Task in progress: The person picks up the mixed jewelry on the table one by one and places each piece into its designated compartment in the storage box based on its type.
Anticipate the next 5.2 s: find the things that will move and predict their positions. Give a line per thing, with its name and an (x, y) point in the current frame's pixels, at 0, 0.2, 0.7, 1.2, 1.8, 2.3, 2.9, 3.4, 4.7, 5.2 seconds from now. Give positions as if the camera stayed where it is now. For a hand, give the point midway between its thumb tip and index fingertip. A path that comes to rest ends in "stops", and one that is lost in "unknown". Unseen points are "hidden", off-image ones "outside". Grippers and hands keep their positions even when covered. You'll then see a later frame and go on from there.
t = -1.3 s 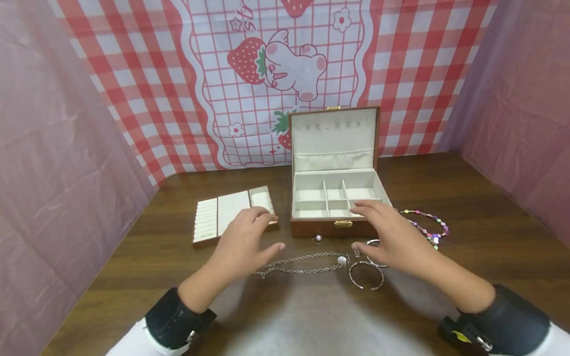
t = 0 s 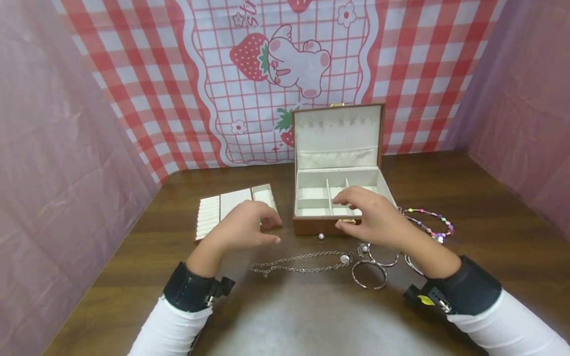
silver chain necklace with pendant: (303, 262) (303, 262) (303, 262) (305, 263) (307, 262) (314, 261) (324, 244) (321, 215) (329, 218) (329, 211)
left hand: (286, 234) (284, 240) (278, 261) (275, 269) (276, 261) (290, 241) (323, 209) (323, 180) (323, 199) (333, 183)
right hand: (340, 213) (340, 215) (337, 223) (337, 224) (336, 222) (336, 219) (339, 209) (334, 182) (341, 167) (347, 161)

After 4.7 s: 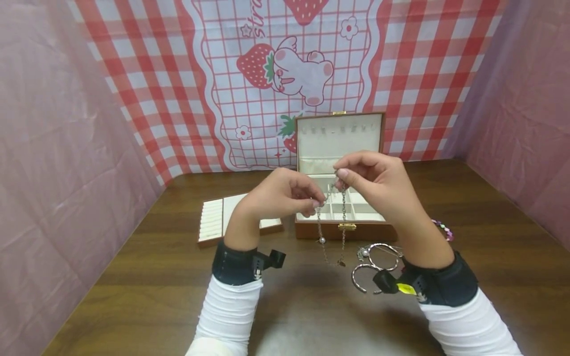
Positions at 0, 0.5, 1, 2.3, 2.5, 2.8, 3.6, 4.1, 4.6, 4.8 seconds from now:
silver chain necklace with pendant: (331, 220) (332, 212) (323, 208) (321, 218) (325, 216) (341, 203) (356, 154) (346, 149) (337, 140) (335, 139)
left hand: (325, 201) (335, 186) (314, 175) (320, 187) (318, 186) (325, 188) (306, 181) (309, 200) stops
right hand: (343, 171) (349, 165) (351, 173) (332, 183) (330, 176) (331, 164) (349, 105) (337, 99) (332, 94) (330, 90)

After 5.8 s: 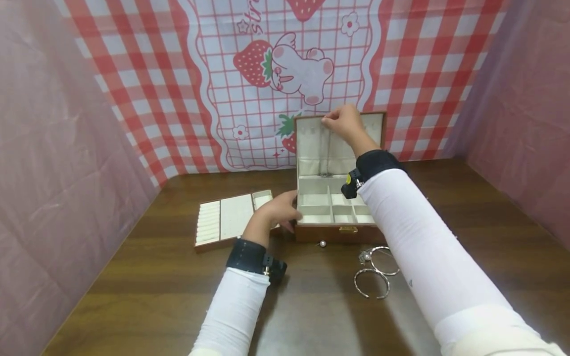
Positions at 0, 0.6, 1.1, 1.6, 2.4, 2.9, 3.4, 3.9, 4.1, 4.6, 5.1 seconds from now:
left hand: (308, 206) (309, 205) (309, 206) (309, 206) (309, 206) (309, 206) (309, 206) (313, 176) (318, 162) (319, 157) (323, 160)
right hand: (329, 121) (332, 127) (333, 133) (336, 134) (333, 174) (332, 177) (335, 167) (339, 147) (345, 139) (349, 122) (344, 116)

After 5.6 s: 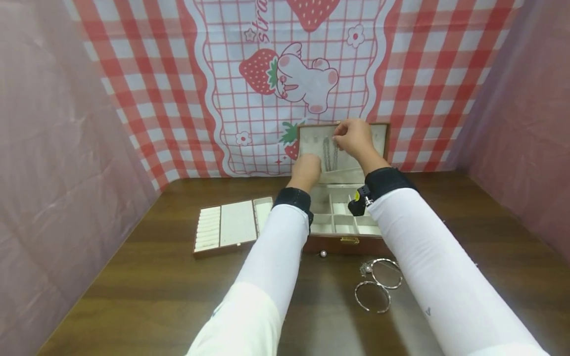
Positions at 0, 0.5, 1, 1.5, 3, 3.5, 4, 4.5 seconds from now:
left hand: (321, 169) (320, 169) (322, 173) (328, 174) (322, 242) (329, 248) stops
right hand: (340, 137) (336, 157) (341, 165) (348, 177) (353, 249) (354, 276) (363, 279) (366, 283)

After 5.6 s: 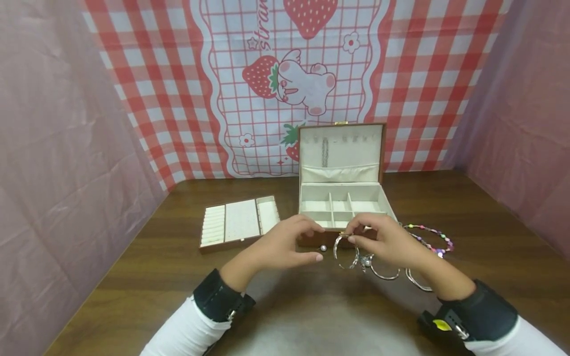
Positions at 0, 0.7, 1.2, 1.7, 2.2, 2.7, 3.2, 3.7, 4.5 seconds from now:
silver open cuff bangle: (346, 251) (331, 230) (327, 228) (325, 238) (328, 238) (338, 213) (337, 191) (332, 168) (319, 181)
left hand: (327, 243) (325, 236) (321, 225) (323, 228) (319, 225) (303, 210) (306, 208) stops
right hand: (353, 238) (349, 225) (345, 227) (343, 231) (344, 229) (356, 208) (353, 183) (346, 161) (330, 172)

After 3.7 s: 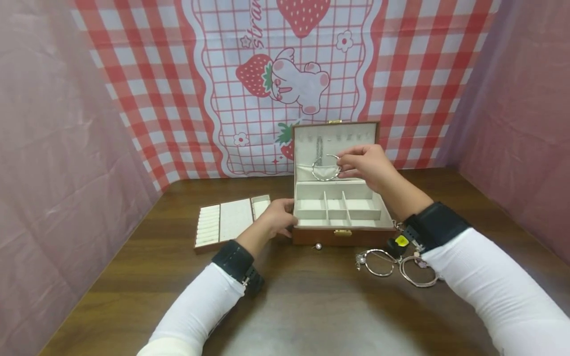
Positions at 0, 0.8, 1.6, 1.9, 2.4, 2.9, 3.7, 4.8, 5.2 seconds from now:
silver open cuff bangle: (326, 167) (314, 180) (311, 190) (311, 196) (307, 205) stops
right hand: (340, 160) (325, 171) (323, 182) (323, 189) (318, 197) (317, 195) (329, 188) (353, 219) (360, 226)

